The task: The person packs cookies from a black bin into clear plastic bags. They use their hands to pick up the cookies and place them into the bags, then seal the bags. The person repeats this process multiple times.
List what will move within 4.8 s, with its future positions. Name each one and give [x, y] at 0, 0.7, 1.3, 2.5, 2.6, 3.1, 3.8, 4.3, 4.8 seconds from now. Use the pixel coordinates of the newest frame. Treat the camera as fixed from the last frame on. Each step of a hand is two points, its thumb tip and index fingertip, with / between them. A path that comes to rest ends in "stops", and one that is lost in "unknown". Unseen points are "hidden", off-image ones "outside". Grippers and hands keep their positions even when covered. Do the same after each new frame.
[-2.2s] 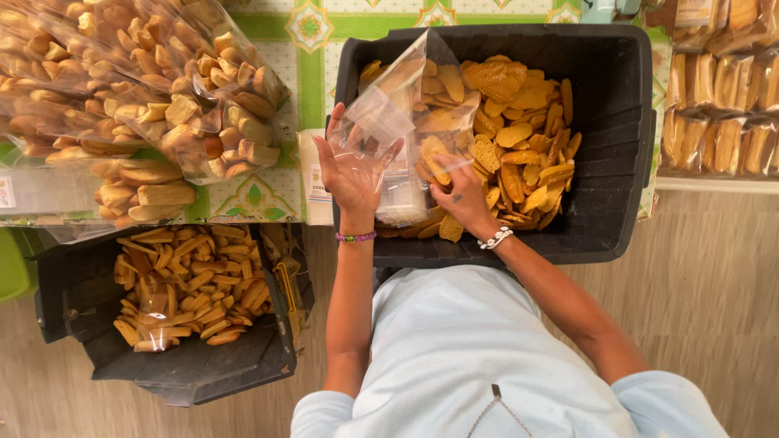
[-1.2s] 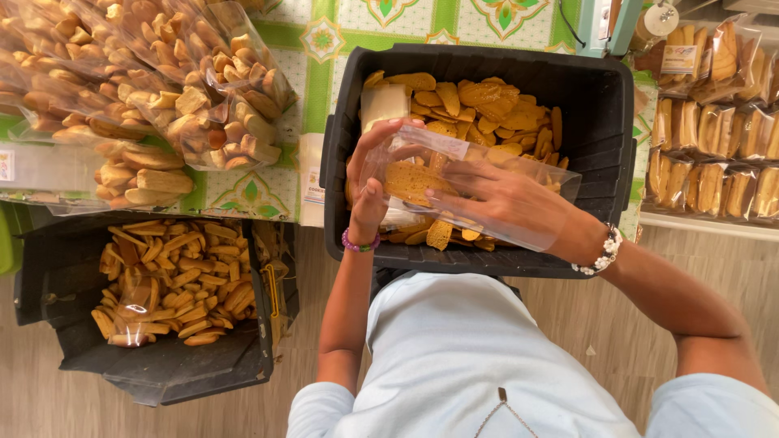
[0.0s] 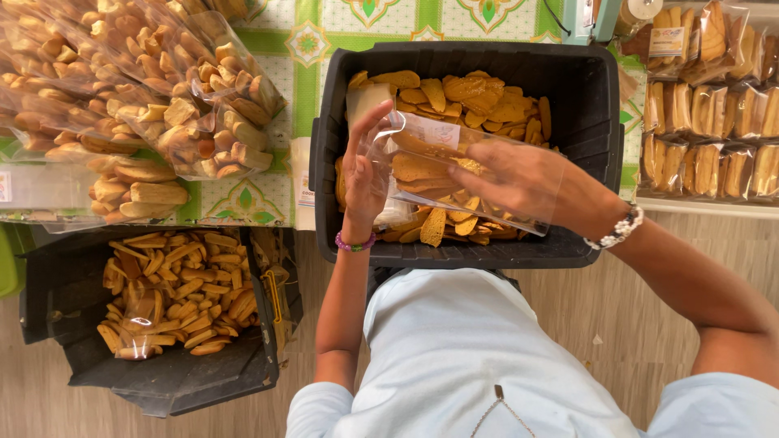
clear plastic cookie bag with label: [463, 170] [467, 167] [370, 134] [378, 133] [377, 135] [394, 139] [423, 161] [413, 171] [454, 195]
stack of golden oval cookies: [426, 172] [423, 165] [349, 159] [357, 159] [358, 161] [369, 165] [382, 172] [372, 171] hidden
stack of golden oval cookies: hidden hidden hidden [470, 206] [470, 236] [536, 148] [452, 172] [459, 176] [416, 206]
left hand: [359, 163]/[380, 110] [363, 160]/[382, 108] [261, 173]/[273, 113] [268, 167]/[283, 108] [271, 169]/[284, 110] [290, 174]/[301, 115] [321, 180]/[332, 116] [298, 195]/[321, 113] [342, 201]/[376, 123]
right hand: [485, 182]/[451, 168] [478, 181]/[452, 164] [457, 182]/[467, 168] [479, 223]/[465, 196] [481, 241]/[461, 217] [553, 171]/[545, 122] [483, 188]/[455, 136] [488, 205]/[466, 137] [447, 237]/[428, 170]

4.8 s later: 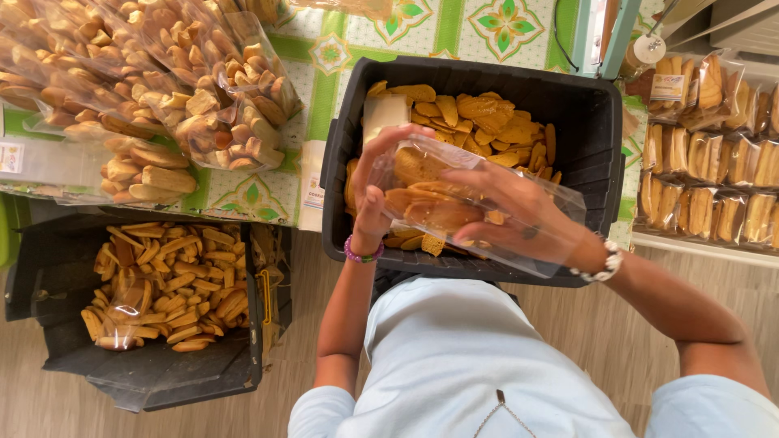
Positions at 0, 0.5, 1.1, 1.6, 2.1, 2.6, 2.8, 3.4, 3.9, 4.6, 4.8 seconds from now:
clear plastic cookie bag with label: [475, 201] [479, 207] [495, 206] [504, 198] [503, 201] [408, 152] [407, 154] [412, 161] [416, 150] [437, 180] [444, 187]
stack of golden oval cookies: [436, 209] [430, 209] [444, 216] [446, 216] [443, 226] [377, 212] [380, 211] [387, 213] [393, 205] hidden hidden
stack of golden oval cookies: hidden hidden hidden hidden hidden hidden hidden [497, 168] [507, 158] [465, 171] [420, 188]
left hand: [371, 195]/[407, 128] [343, 196]/[403, 122] [404, 164]/[487, 168] [426, 175]/[478, 185] [383, 180]/[479, 174] [365, 174]/[417, 156] [350, 185]/[401, 153] [325, 210]/[400, 151] [328, 201]/[400, 145] [344, 204]/[411, 143] [352, 196]/[427, 151]
right hand: [462, 242]/[451, 176] [472, 248]/[450, 180] [513, 220]/[476, 196] [520, 213]/[472, 190] [514, 210]/[459, 194] [505, 189]/[506, 175] [509, 206]/[512, 191] [515, 166]/[500, 156] [517, 155]/[512, 145] [501, 148]/[480, 138] [475, 170]/[442, 160]

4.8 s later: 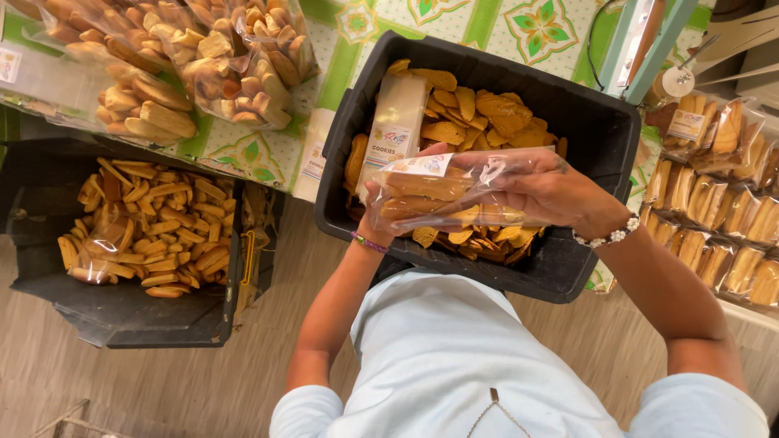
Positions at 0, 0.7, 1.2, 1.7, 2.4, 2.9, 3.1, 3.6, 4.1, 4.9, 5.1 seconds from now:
clear plastic cookie bag with label: [456, 190] [409, 175] [410, 184] [426, 174] [435, 168] [486, 203] [486, 199] [412, 167] [405, 157] stops
stack of golden oval cookies: hidden hidden [502, 193] [500, 212] [595, 179] [450, 202] [444, 198] hidden hidden hidden hidden
left hand: [363, 182]/[443, 151] [342, 173]/[422, 155] [349, 176]/[412, 167] [357, 164]/[425, 155] [338, 170]/[427, 142] [387, 186]/[467, 158] [384, 181]/[465, 158] [312, 179]/[388, 127] [306, 175]/[384, 126] [314, 174]/[389, 136] [314, 173]/[387, 138]
right hand: [492, 178]/[459, 163] [529, 183]/[530, 177] [503, 201]/[502, 198] [491, 221]/[501, 206] [611, 205]/[623, 169] [491, 219]/[468, 179] [492, 216]/[468, 175] [497, 191]/[499, 182] [504, 132]/[495, 105] [502, 151]/[510, 130] [504, 154]/[517, 131]

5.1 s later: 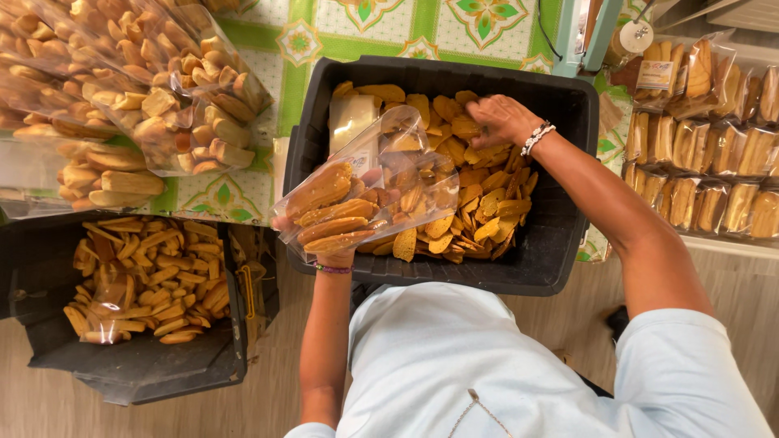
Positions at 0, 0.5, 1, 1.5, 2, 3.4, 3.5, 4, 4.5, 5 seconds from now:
clear plastic cookie bag with label: [368, 185] [369, 189] [377, 184] [352, 193] [370, 179] [387, 172] [387, 173] [385, 182] [388, 187] [396, 191]
stack of golden oval cookies: hidden [472, 147] [475, 144] [477, 142] [479, 139] [476, 187] [471, 192] [484, 180] [488, 175] [493, 167]
left hand: [273, 221]/[341, 169] [284, 211]/[347, 166] [296, 207]/[355, 170] [296, 225]/[322, 171] [301, 199]/[373, 171] [297, 205]/[383, 165] [299, 204]/[386, 165] [295, 215]/[395, 179] [292, 222]/[373, 172] [293, 222]/[366, 156]
right hand: [475, 143]/[485, 117] [475, 174]/[481, 157] [476, 140]/[480, 127] [474, 132]/[466, 120] [484, 151]/[488, 135] [468, 194]/[488, 166] [466, 199]/[485, 181] [490, 182]/[471, 163] [476, 190]/[472, 172] [520, 168]/[512, 142]

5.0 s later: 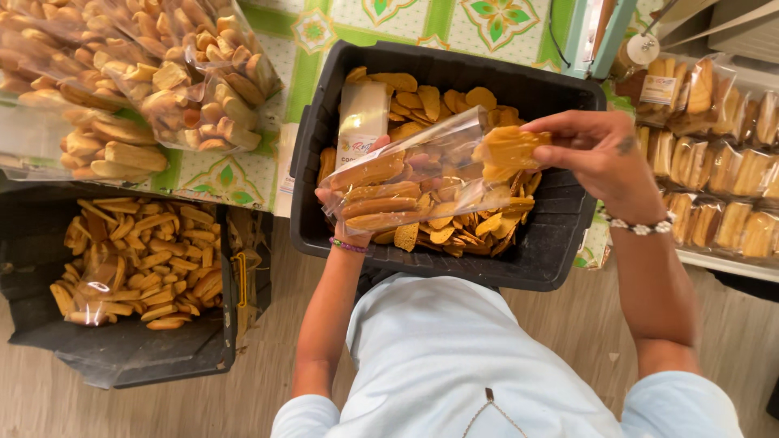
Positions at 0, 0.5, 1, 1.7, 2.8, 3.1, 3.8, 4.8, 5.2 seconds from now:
clear plastic cookie bag with label: [414, 174] [450, 187] [470, 208] [443, 193] [454, 185] [457, 215] [461, 198] [585, 166] [693, 167]
stack of golden oval cookies: [511, 152] [436, 193] [437, 203] hidden hidden hidden hidden hidden hidden
single golden oval cookie: hidden hidden hidden hidden [478, 183] [476, 213] hidden hidden hidden
left hand: [313, 193]/[386, 140] [363, 192]/[429, 153] [388, 151]/[432, 145] [377, 172]/[411, 155] [406, 220]/[414, 130] [406, 262]/[430, 150] [381, 158]/[426, 138] [494, 110]/[560, 137] [523, 107]/[526, 107]
right hand: [537, 153]/[530, 129] [466, 191]/[454, 161] [469, 207]/[467, 188] [568, 160]/[544, 157] [513, 184]/[505, 174] [490, 210]/[483, 197] [499, 241]/[473, 206] [652, 232]/[633, 182] [680, 221]/[673, 195]

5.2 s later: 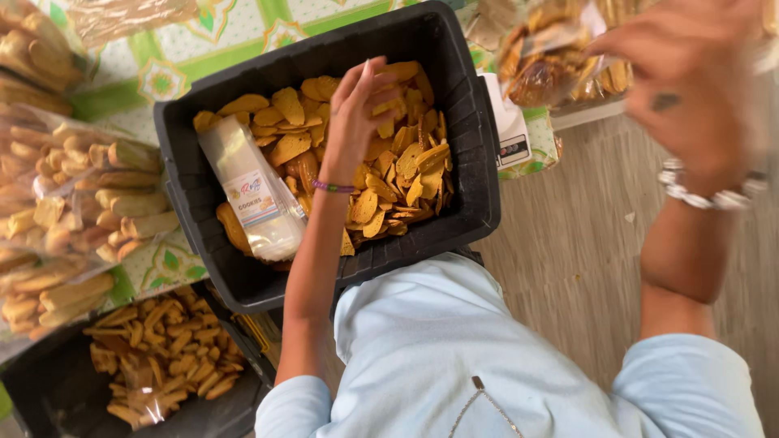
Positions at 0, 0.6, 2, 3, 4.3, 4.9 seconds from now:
clear plastic cookie bag with label: [554, 51] [508, 87] [464, 67] stops
clear plastic cookie bag with label: [251, 189] [262, 189] [241, 213] [278, 262] [286, 248] [282, 231]
left hand: [369, 70]/[381, 61] [265, 157]/[249, 153] [219, 193]/[174, 174] [251, 192]/[257, 179] [311, 215]/[285, 174] [302, 217]/[304, 190]
right hand: [577, 107]/[557, 85] [538, 68]/[522, 66] [267, 179]/[260, 179] [292, 200]/[278, 186] [294, 204]/[288, 188] [316, 211]/[303, 213]

